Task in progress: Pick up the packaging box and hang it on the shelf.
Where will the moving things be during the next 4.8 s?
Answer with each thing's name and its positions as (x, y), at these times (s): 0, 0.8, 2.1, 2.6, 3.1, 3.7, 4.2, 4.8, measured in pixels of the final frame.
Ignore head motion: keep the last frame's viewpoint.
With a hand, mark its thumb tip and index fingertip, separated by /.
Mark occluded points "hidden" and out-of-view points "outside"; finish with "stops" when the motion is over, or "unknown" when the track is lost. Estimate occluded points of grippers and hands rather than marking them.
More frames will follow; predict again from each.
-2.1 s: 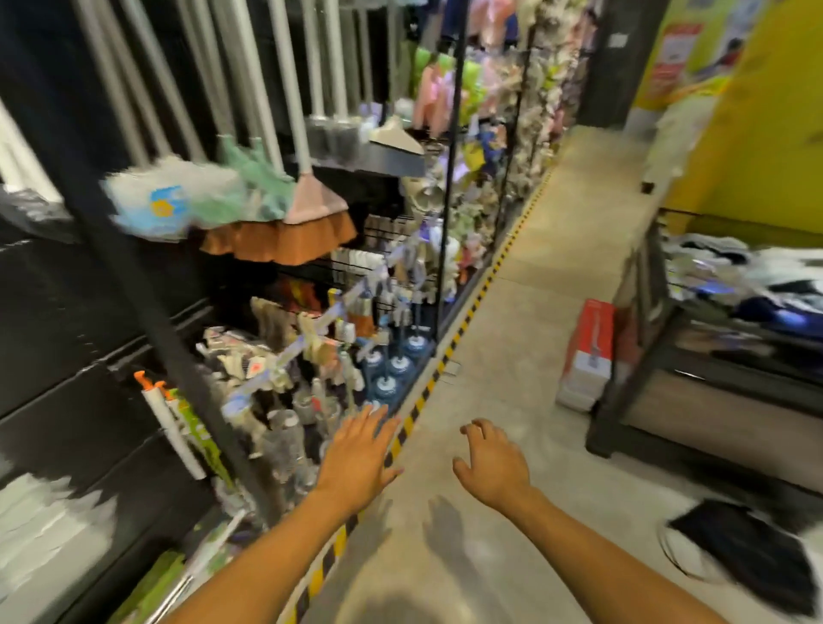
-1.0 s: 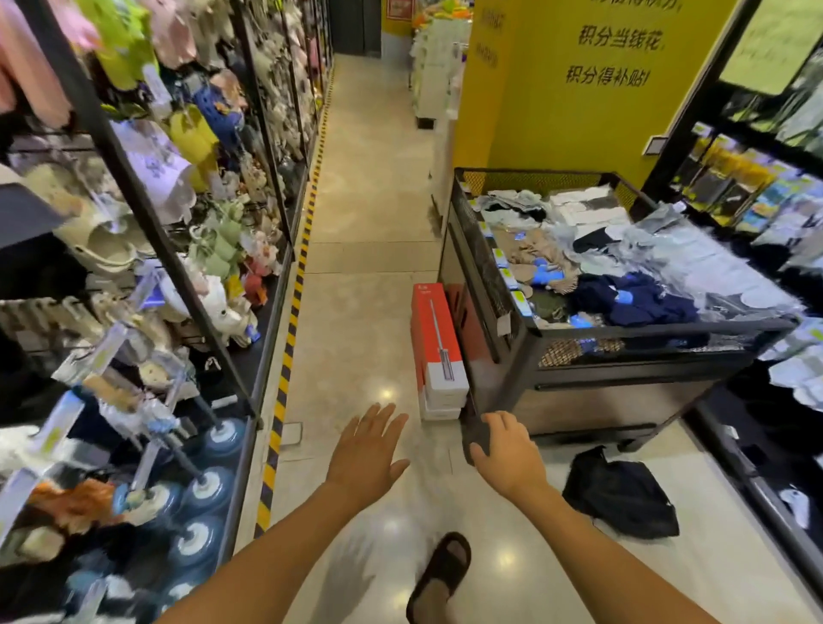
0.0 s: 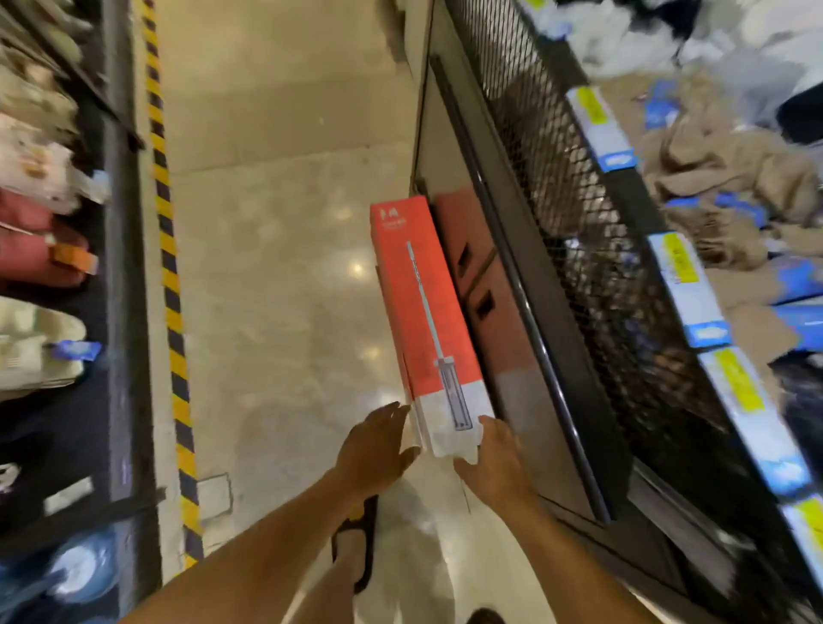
red and white mop box: (427, 313) (427, 304) (384, 291) (340, 367) outside hidden hidden hidden
left hand: (418, 444)/(405, 401) (424, 351)/(412, 361) (360, 365)/(351, 345) outside/(129, 254) unknown
right hand: (453, 461)/(478, 421) (411, 397)/(467, 363) (398, 206)/(416, 242) (355, 316)/(366, 312) unknown

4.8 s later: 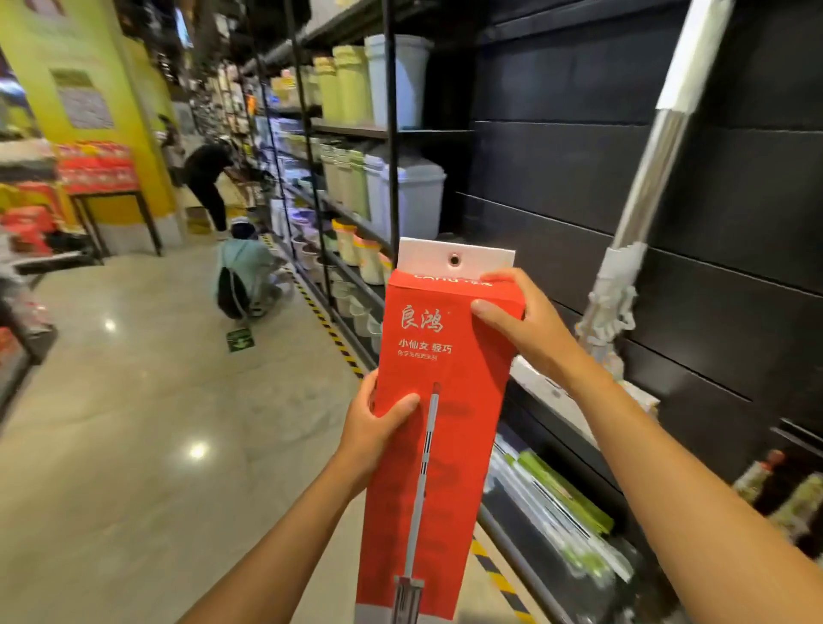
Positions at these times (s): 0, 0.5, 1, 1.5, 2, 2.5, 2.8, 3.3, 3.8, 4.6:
red and white mop box: (431, 457) (363, 353) (343, 264) (383, 228) (412, 189) (412, 149) (417, 129) (419, 115) (428, 119) (452, 128)
left hand: (419, 398)/(402, 373) (347, 310)/(338, 306) (335, 232)/(334, 234) (384, 191)/(384, 192) (409, 162)/(416, 164) (410, 123)/(420, 124) (414, 99)/(422, 101) (414, 84)/(423, 84) (423, 90)/(433, 91) (453, 89)/(458, 94)
right hand: (476, 303)/(482, 280) (371, 237)/(379, 231) (353, 177)/(364, 177) (398, 139)/(409, 140) (420, 113)/(431, 114) (415, 73)/(431, 62) (415, 49)/(431, 24) (415, 30)/(435, 15) (429, 36)/(451, 14) (460, 45)/(488, 25)

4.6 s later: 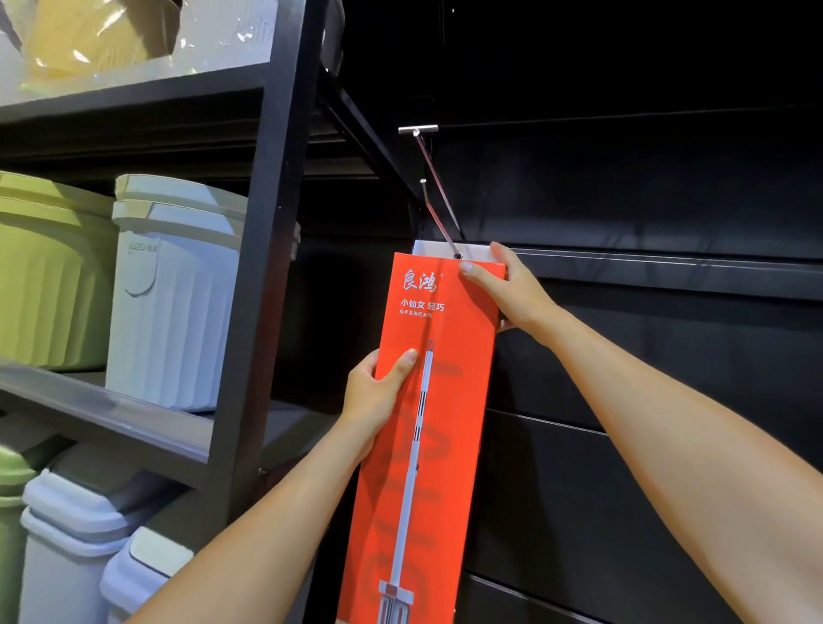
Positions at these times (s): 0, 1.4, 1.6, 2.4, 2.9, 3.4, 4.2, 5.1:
left hand: (416, 350)/(411, 356) (426, 487)/(405, 443) (432, 614)/(418, 548) unknown
right hand: (458, 262)/(493, 241) (481, 483)/(515, 437) outside/(548, 562) unknown

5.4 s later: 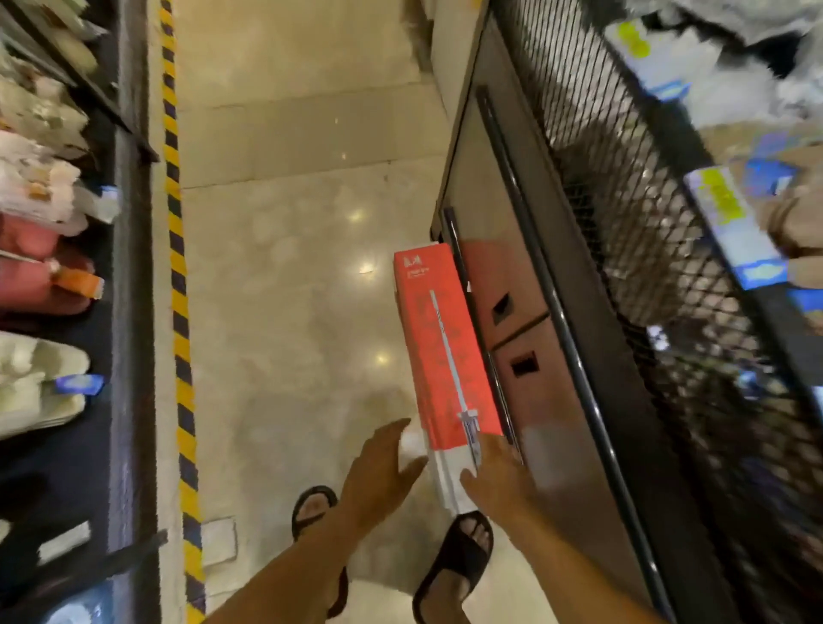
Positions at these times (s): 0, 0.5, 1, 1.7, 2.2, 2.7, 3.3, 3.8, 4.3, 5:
red and white mop box: (446, 360) (446, 360) (443, 362) (429, 373) (417, 374) (379, 340) (309, 241) (52, 557) hidden hidden
left hand: (427, 458)/(406, 421) (420, 414)/(418, 416) (418, 401)/(433, 412) (422, 401)/(434, 412) (413, 410)/(387, 407) (357, 413)/(337, 398) (54, 121)/(118, 136) unknown
right hand: (462, 469)/(479, 434) (465, 449)/(475, 406) (458, 444)/(477, 409) (459, 415)/(465, 410) (438, 426)/(433, 428) (406, 318)/(414, 330) (269, 168)/(297, 194) unknown

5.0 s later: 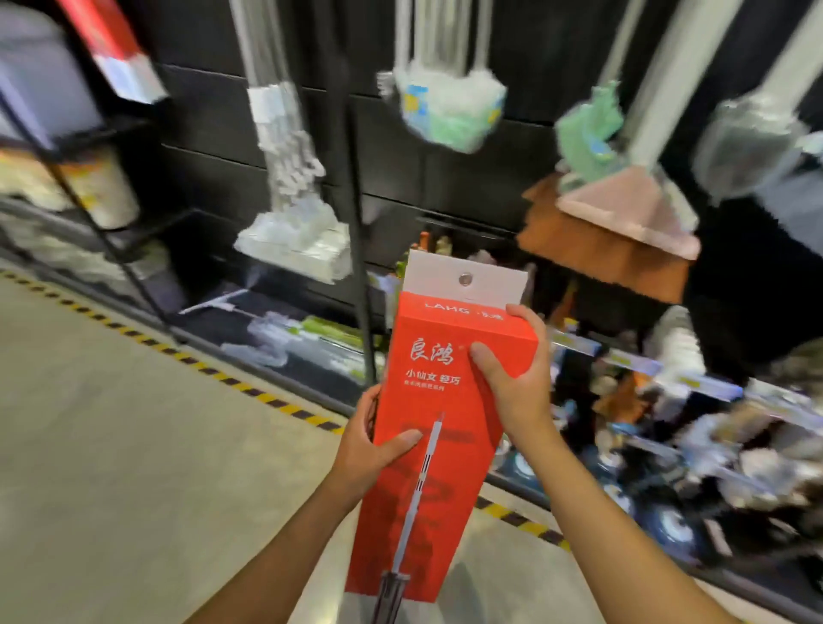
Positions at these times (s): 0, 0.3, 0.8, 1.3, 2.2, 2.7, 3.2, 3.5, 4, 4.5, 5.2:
red and white mop box: (424, 476) (282, 458) (88, 429) outside (54, 217) (70, 134) (63, 44) (54, 8) outside outside outside
left hand: (419, 433)/(395, 389) (220, 419)/(194, 390) (9, 373)/outside outside outside outside outside outside outside outside outside
right hand: (473, 346)/(508, 310) (235, 321)/(270, 284) outside/(25, 245) outside outside outside outside outside outside outside outside

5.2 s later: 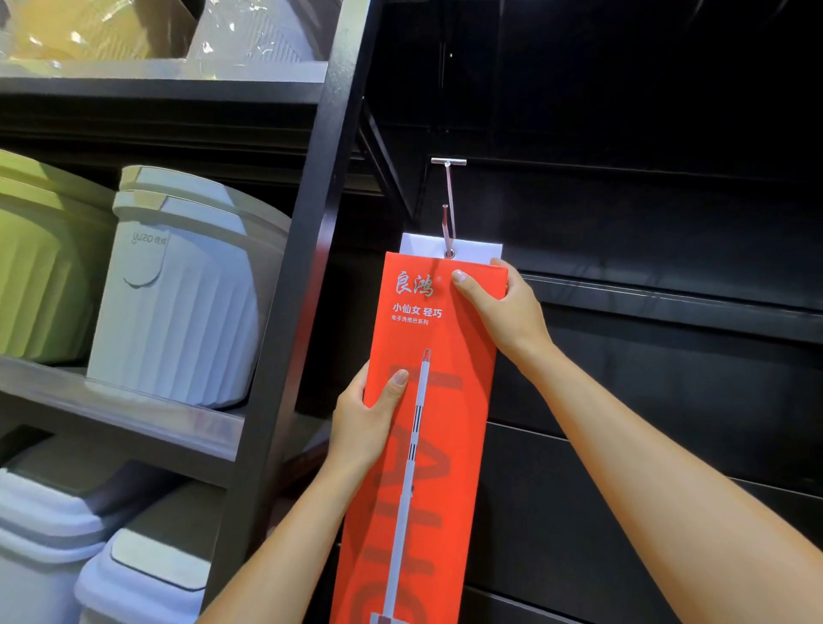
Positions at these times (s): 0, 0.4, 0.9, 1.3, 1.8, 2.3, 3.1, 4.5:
red and white mop box: (420, 457) (429, 451) (422, 456) (422, 458) (408, 468) (408, 468) hidden hidden
left hand: (406, 370)/(405, 363) (411, 368)/(402, 361) (408, 365)/(397, 360) (405, 371)/(382, 360) (455, 582)/(425, 510) outside unknown
right hand: (455, 273)/(481, 260) (454, 288)/(481, 277) (450, 293)/(475, 290) (455, 313)/(481, 295) (569, 610)/(585, 547) unknown

